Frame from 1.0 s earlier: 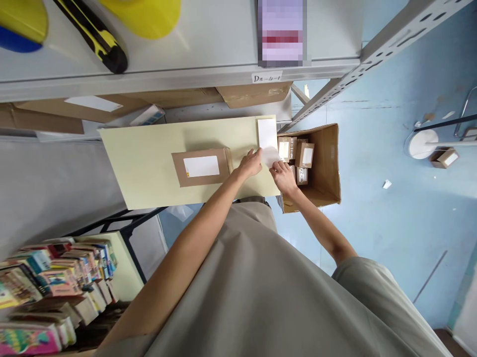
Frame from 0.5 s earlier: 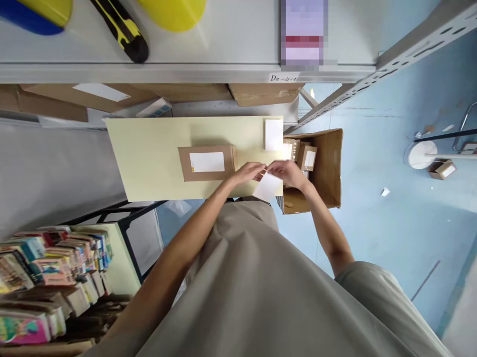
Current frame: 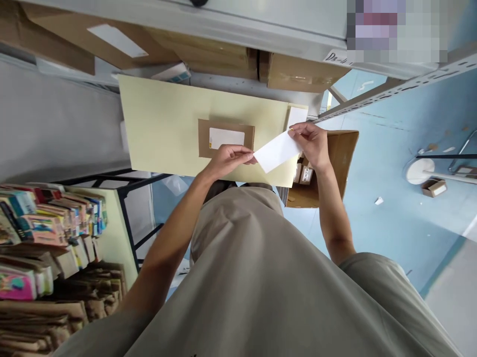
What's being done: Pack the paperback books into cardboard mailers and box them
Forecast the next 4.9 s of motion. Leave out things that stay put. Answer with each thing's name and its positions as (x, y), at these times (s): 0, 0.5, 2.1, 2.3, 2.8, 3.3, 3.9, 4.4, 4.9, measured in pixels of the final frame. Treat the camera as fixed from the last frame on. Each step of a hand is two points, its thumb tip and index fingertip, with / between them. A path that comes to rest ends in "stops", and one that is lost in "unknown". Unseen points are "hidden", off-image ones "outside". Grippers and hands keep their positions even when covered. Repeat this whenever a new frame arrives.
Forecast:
white shipping label: (277, 152) (238, 162) (155, 145) (163, 152) (186, 150) (212, 154) (205, 170) (229, 141) (229, 141)
left hand: (258, 155)/(255, 158) (223, 163)/(225, 165) unknown
right hand: (288, 131)/(289, 131) (239, 141)/(246, 139) (151, 150)/(174, 162) (156, 147)/(181, 159) (181, 147)/(194, 156) (230, 153)/(238, 159) (217, 178)/(219, 183) (242, 140)/(246, 148) (247, 143)/(246, 147)

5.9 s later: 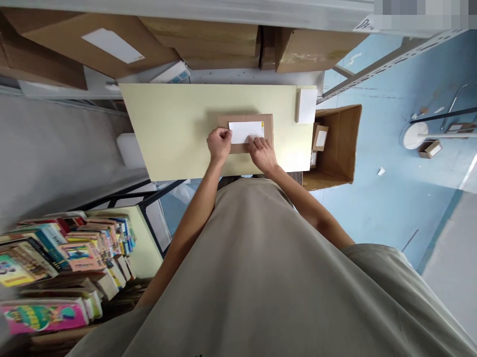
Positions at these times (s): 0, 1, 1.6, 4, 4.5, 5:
small cardboard mailer box: (246, 133) (246, 133) (246, 133) (227, 142) (243, 151) (326, 156)
left hand: (229, 131)/(230, 133) (229, 131)/(231, 134) (228, 130)/(231, 134) (204, 148)/(199, 141) (222, 148)/(220, 143) (302, 157)/(304, 144)
right hand: (251, 145)/(248, 135) (249, 140)/(241, 127) (243, 142)/(233, 125) (251, 142)/(258, 141) (267, 158)/(267, 156) unknown

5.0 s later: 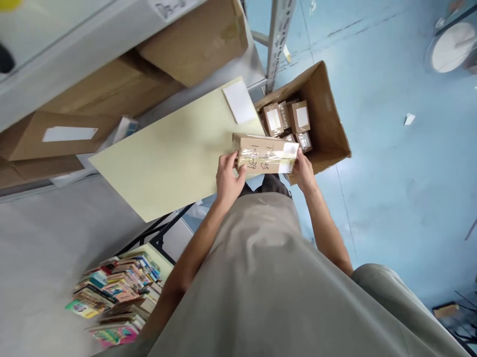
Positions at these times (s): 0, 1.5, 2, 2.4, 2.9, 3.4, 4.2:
small cardboard mailer box: (267, 156) (294, 112) (288, 110) (284, 108) (284, 108) (284, 108) hidden
left hand: (243, 166)/(240, 151) (297, 133)/(298, 123) (290, 135)/(291, 128) (287, 138)/(288, 132) (295, 138)/(297, 133) (239, 178)/(239, 179) (123, 319)/(136, 299)

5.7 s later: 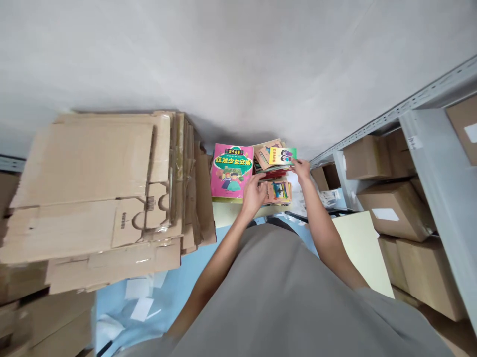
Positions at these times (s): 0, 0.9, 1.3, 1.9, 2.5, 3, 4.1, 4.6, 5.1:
small yellow and green paperback: (282, 156) (389, 266) (440, 309) (456, 326) (453, 327) (450, 331) (452, 334) (463, 333) (450, 327)
left hand: (267, 182)/(267, 176) (366, 255)/(356, 249) (418, 298)/(397, 282) (431, 311)/(411, 291) (424, 314)/(407, 299) (420, 307)/(396, 290) (422, 309)/(401, 294) (432, 319)/(412, 305) (423, 303)/(400, 289)
right hand: (288, 156)/(290, 162) (379, 277)/(363, 274) (410, 302)/(405, 294) (428, 314)/(413, 306) (429, 320)/(411, 298) (441, 330)/(410, 315) (440, 329)/(414, 306) (432, 324)/(414, 299) (436, 327)/(412, 300)

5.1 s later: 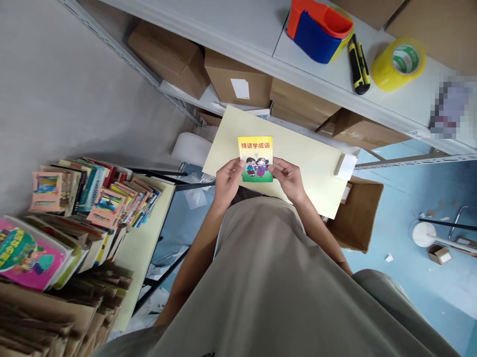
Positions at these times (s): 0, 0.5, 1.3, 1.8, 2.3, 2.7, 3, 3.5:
small yellow and green paperback: (256, 160) (260, 149) (265, 163) (265, 161) (261, 164) (255, 170) (235, 164) (235, 127)
left hand: (244, 159)/(249, 161) (260, 166)/(259, 159) (254, 161)/(251, 170) (248, 162)/(250, 158) (249, 161)/(247, 164) (252, 167)/(252, 170) (237, 163)/(234, 158) (196, 156)/(198, 153)
right hand: (268, 166)/(259, 158) (256, 165)/(256, 152) (277, 162)/(276, 168) (280, 161)/(279, 157) (270, 164)/(273, 164) (259, 172)/(259, 171) (244, 171)/(247, 177) (231, 130)/(232, 136)

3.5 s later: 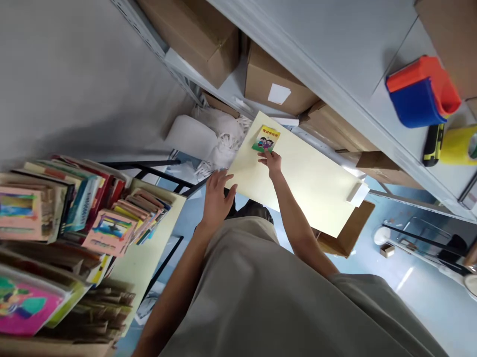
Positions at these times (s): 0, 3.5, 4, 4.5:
white foam wrap sheet: hidden (101, 124) hidden (332, 201)
left hand: (237, 185)/(235, 178) (112, 140)/(119, 132) unknown
right hand: (263, 145)/(263, 152) (108, 84)/(142, 90) unknown

